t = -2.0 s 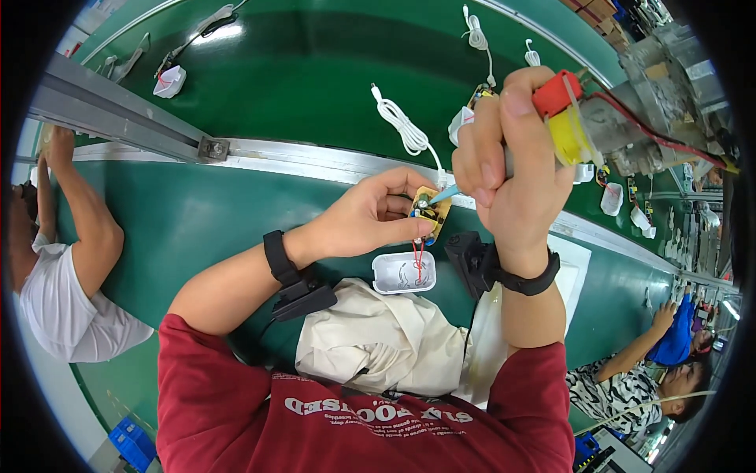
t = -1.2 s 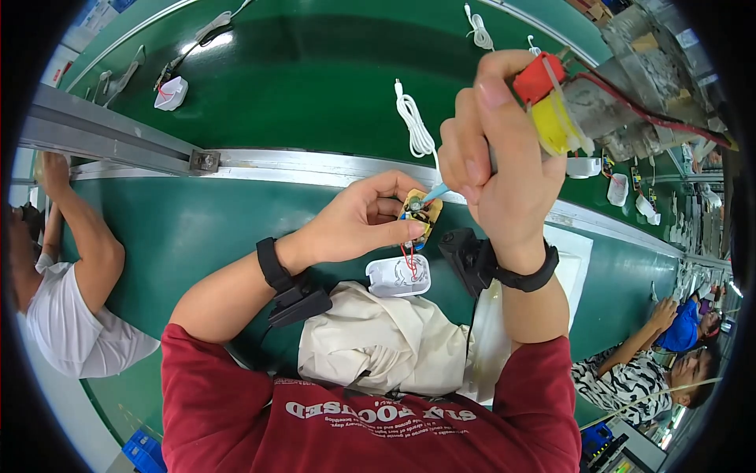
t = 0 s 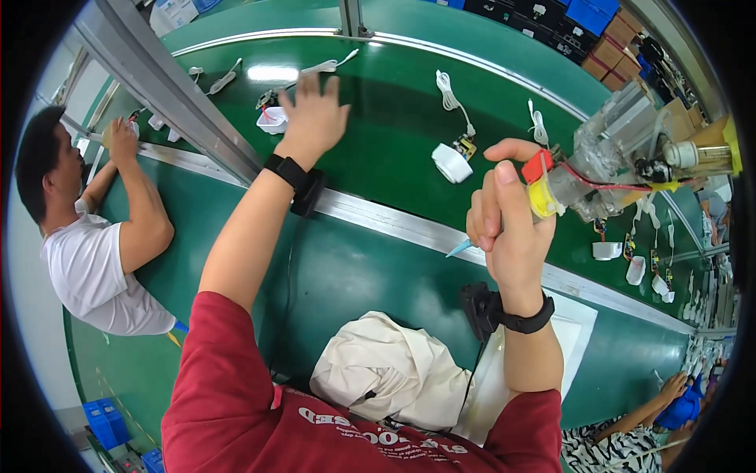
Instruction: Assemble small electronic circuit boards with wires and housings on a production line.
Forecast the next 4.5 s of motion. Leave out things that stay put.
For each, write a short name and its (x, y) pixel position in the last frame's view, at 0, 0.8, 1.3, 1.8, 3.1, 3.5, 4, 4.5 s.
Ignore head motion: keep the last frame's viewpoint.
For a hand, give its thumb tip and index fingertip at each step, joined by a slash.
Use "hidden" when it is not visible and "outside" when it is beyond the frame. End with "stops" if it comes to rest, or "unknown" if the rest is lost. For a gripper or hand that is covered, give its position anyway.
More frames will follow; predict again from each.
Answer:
glue dispenser with blue nozzle: (547, 195) (535, 189) (531, 187) (552, 183) (544, 187) (547, 190) (551, 194) (543, 185)
circuit board with white housing and cable: (269, 99) (269, 99) (369, 118) (388, 210) (442, 241) (451, 247) (411, 199) (396, 158)
left hand: (352, 110)/(341, 85) (368, 133)/(351, 118) (371, 118)/(363, 112) (383, 197)/(395, 192) (442, 269)/(457, 249) (445, 271)/(459, 253) (443, 216)/(463, 199) (444, 129)/(434, 98)
right hand: (508, 164)/(493, 153) (496, 161)/(482, 157) (491, 159)/(479, 154) (512, 150)/(495, 146) (505, 159)/(500, 173) (507, 159)/(497, 151) (522, 162)/(504, 145) (508, 159)/(495, 153)

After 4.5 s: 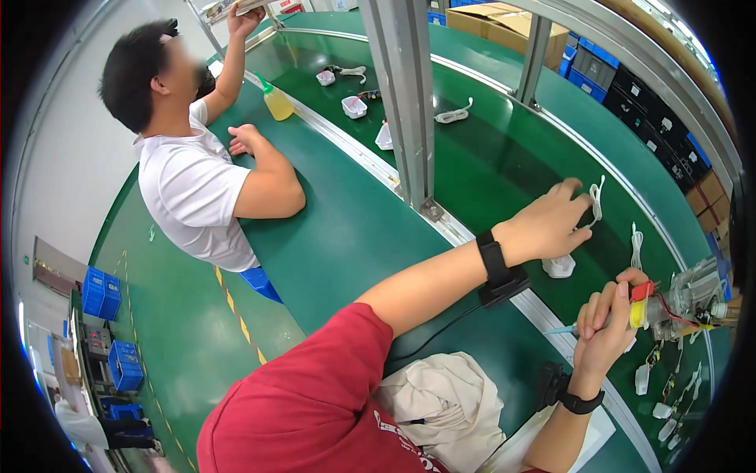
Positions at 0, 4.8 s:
glue dispenser with blue nozzle: (641, 312) (584, 242)
circuit board with white housing and cable: (563, 251) (606, 278)
right hand: (628, 281)/(621, 272) (553, 218)/(554, 221)

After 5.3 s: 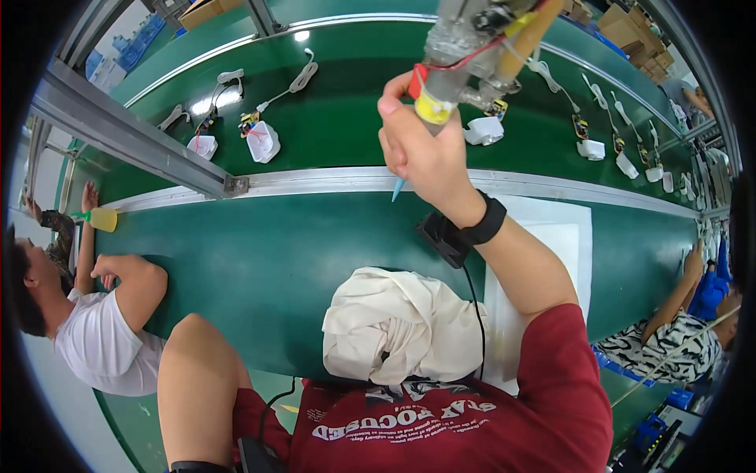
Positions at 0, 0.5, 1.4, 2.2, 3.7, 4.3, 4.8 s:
glue dispenser with blue nozzle: (435, 104) (429, 107) (403, 110) (415, 82) (400, 86) (367, 101) (374, 96)
circuit board with white housing and cable: (249, 122) (249, 122) (275, 121) (380, 196) (350, 190) (338, 114) (338, 114)
circuit board with white housing and cable: (204, 125) (204, 125) (204, 125) (204, 125) (204, 125) (260, 143) (267, 145)
right hand: (381, 104)/(385, 102) (377, 104)/(382, 105) (351, 105)/(353, 110) (380, 70)/(374, 85) (356, 76)/(342, 70) (324, 96)/(317, 89) (330, 92)/(324, 90)

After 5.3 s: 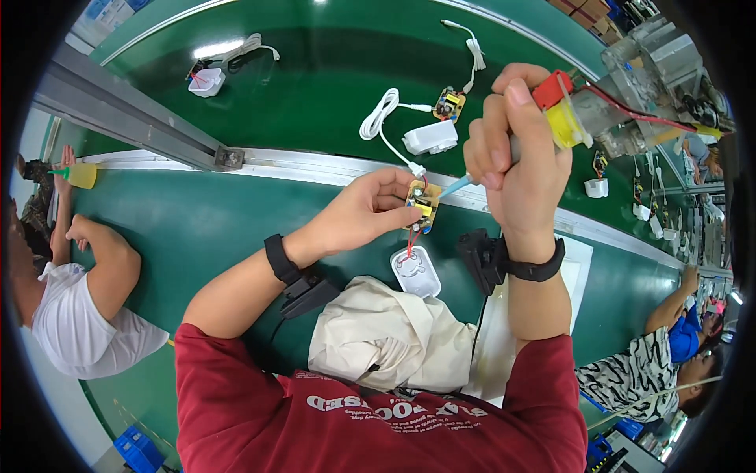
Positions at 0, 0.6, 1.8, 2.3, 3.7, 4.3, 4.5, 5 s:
glue dispenser with blue nozzle: (568, 122) (528, 117) (523, 106) (536, 124) (520, 107) (499, 117) (493, 113) (491, 107)
circuit board with white housing and cable: (422, 205) (401, 204) (374, 201) (394, 83) stops
circuit board with white housing and cable: (201, 67) (201, 67) (201, 67) (201, 67) (357, 197) (361, 190) (355, 185) (352, 184)
left hand: (417, 215)/(424, 191) (406, 221)/(418, 194) (381, 212)/(405, 188) (392, 71)/(391, 33) (387, 201)/(393, 182) (403, 214)/(412, 187) (400, 212)/(409, 186) (395, 213)/(405, 188)
right hand: (522, 81)/(499, 81) (476, 89)/(467, 100) (475, 71)/(443, 60) (489, 88)/(462, 73) (466, 77)/(445, 75) (450, 88)/(441, 95) (447, 87)/(439, 98) (446, 82)/(432, 87)

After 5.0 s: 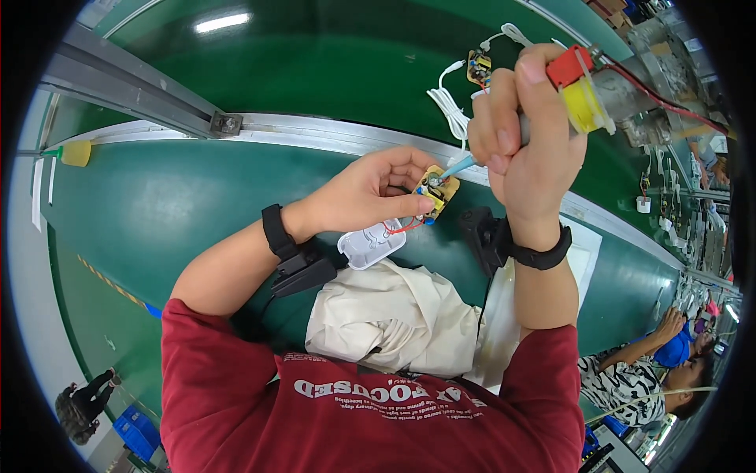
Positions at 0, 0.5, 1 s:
glue dispenser with blue nozzle: (586, 104) (592, 109) (573, 90)
circuit board with white housing and cable: (435, 194) (406, 149) (376, 40)
left hand: (431, 206)/(442, 176) (398, 147)/(421, 122) (399, 56)/(384, 12)
right hand: (534, 60)/(513, 62) (545, 55)/(507, 33) (524, 51)/(497, 33)

